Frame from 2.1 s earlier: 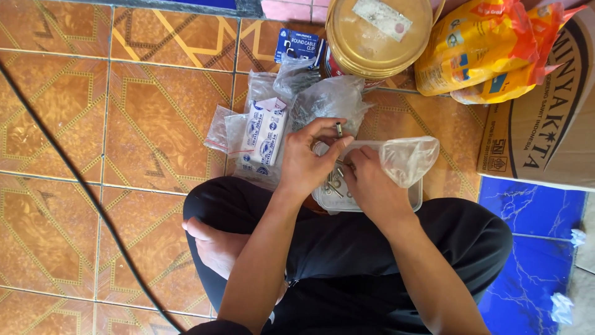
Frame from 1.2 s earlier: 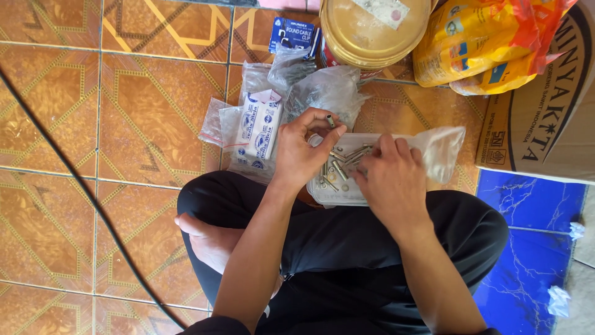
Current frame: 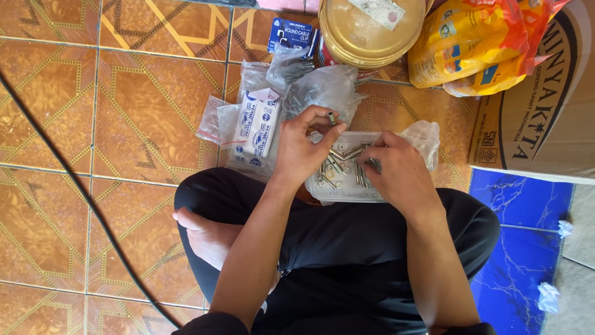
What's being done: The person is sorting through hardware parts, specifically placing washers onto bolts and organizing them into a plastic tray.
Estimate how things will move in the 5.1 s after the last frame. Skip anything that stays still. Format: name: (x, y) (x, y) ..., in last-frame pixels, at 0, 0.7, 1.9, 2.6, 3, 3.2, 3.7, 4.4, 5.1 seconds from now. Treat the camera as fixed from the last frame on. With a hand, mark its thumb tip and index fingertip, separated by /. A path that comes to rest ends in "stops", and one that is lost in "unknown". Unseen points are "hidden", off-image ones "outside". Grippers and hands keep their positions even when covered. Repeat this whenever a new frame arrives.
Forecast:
small clear plastic bag: (419, 142) (421, 147) (428, 146) (429, 142) (429, 145) (426, 151) (425, 148) (424, 146) (427, 155)
metal anchor sleeve: (331, 118) (333, 120) (329, 125) (340, 142) (329, 136) stops
metal bolt: hidden hidden (343, 147) (345, 141) (337, 135) stops
left hand: (341, 127)/(339, 117) (343, 129)/(341, 119) (334, 122)/(330, 103) (359, 149)/(357, 129) (348, 142)/(346, 125) (343, 139)/(341, 124) stops
right hand: (365, 167)/(361, 164) (342, 185)/(343, 182) (351, 155)/(352, 153) (348, 147)/(363, 137) (338, 154)/(348, 154) (334, 183)/(333, 178) (330, 183)/(331, 179) (335, 175)/(334, 173) (332, 187)/(333, 183)

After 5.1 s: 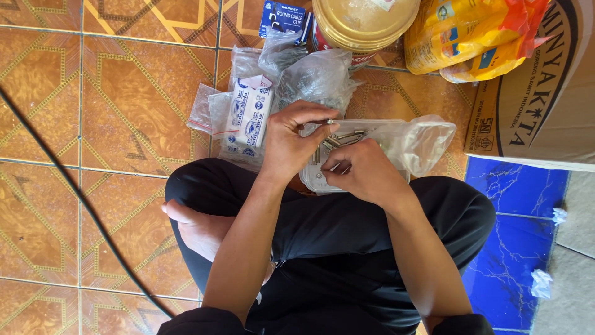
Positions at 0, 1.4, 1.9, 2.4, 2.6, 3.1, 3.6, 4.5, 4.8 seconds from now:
small clear plastic bag: (423, 143) (429, 136) (422, 138) (408, 136) (408, 133) (408, 129) (423, 122) stops
metal anchor sleeve: (323, 123) (333, 133) (319, 120) (321, 122) (322, 121) (323, 121) (325, 123) (336, 133) (337, 134)
metal bolt: (329, 122) (340, 132) (325, 119) (328, 121) (328, 120) (330, 119) (331, 122) (342, 132) (342, 134)
flat metal washer: hidden (341, 132) (326, 119) (329, 120) (330, 119) (331, 119) (332, 121) (343, 131) (343, 134)
left hand: (337, 129)/(337, 114) (334, 134)/(343, 123) (328, 123)/(329, 109) (333, 125)/(332, 109) (334, 125)/(333, 109) (334, 125)/(336, 109) (333, 126)/(337, 110) (339, 130)/(345, 121) (341, 132)/(348, 125)
right hand: (326, 177)/(328, 173) (336, 136)/(345, 121) (332, 155)/(330, 153) (325, 179)/(323, 177) (323, 176)/(324, 175) (322, 177)/(321, 173) (348, 131)/(356, 114) (334, 135)/(347, 120) (332, 136)/(345, 130)

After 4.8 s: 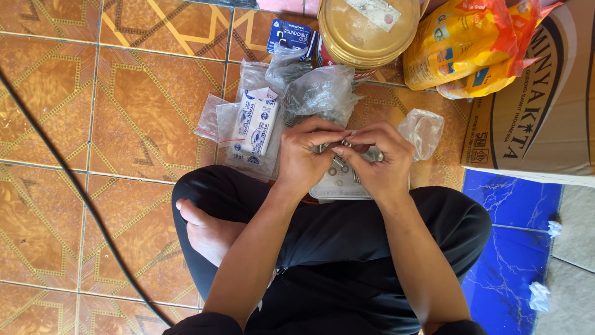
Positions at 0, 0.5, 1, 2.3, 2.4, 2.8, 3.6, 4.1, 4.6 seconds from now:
metal anchor sleeve: (339, 142) (342, 142) (335, 139) (335, 140) (336, 139) (338, 138) (343, 142) (347, 145) (350, 151)
metal bolt: (344, 142) (345, 142) (339, 138) (341, 137) (341, 137) (341, 136) (347, 142) (351, 145) (353, 151)
small hex nut: (347, 142) (346, 141) (341, 137) (343, 136) (343, 136) (342, 136) (349, 142) (354, 145) (356, 151)
left hand: (343, 141)/(350, 134) (346, 142)/(347, 130) (341, 139)/(339, 130) (343, 139)/(342, 129) (342, 139)/(340, 128) (342, 137)/(341, 127) (344, 141)/(344, 137) (346, 142)/(348, 142) (351, 150)/(346, 150)
right hand: (334, 144)/(347, 139) (324, 153)/(345, 124) (336, 141)/(340, 131) (334, 145)/(348, 132) (334, 144)/(346, 124) (340, 139)/(342, 129) (339, 144)/(344, 135) (339, 144)/(353, 143) (341, 154)/(350, 149)

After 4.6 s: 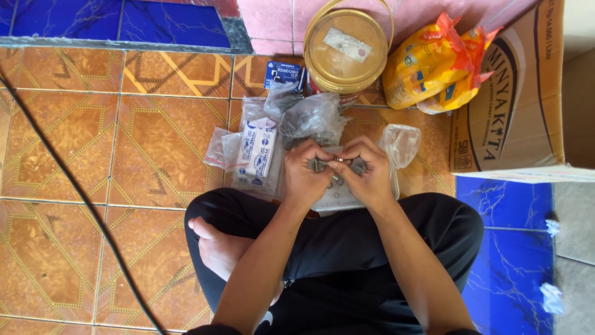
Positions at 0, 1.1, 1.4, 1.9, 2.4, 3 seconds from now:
small clear plastic bag: (399, 146) (392, 136) (365, 151) (361, 161) (359, 165) (365, 166)
metal anchor sleeve: (337, 159) (387, 143) (369, 156) (376, 151) hidden hidden
metal bolt: (339, 159) (387, 142) (368, 156) (374, 151) hidden hidden
flat metal washer: (339, 159) (386, 142) hidden hidden hidden hidden
small hex nut: (341, 159) (386, 142) hidden hidden hidden hidden
left hand: (338, 159)/(333, 159) (349, 158)/(341, 151) (354, 162)/(351, 148) (355, 170)/(345, 159) (347, 172)/(343, 168) (347, 172)/(349, 157)
right hand: (328, 162)/(337, 157) (379, 139)/(386, 138) (360, 154)/(366, 149) (376, 152)/(381, 144) (371, 147)/(368, 150) (380, 160)/(391, 153)

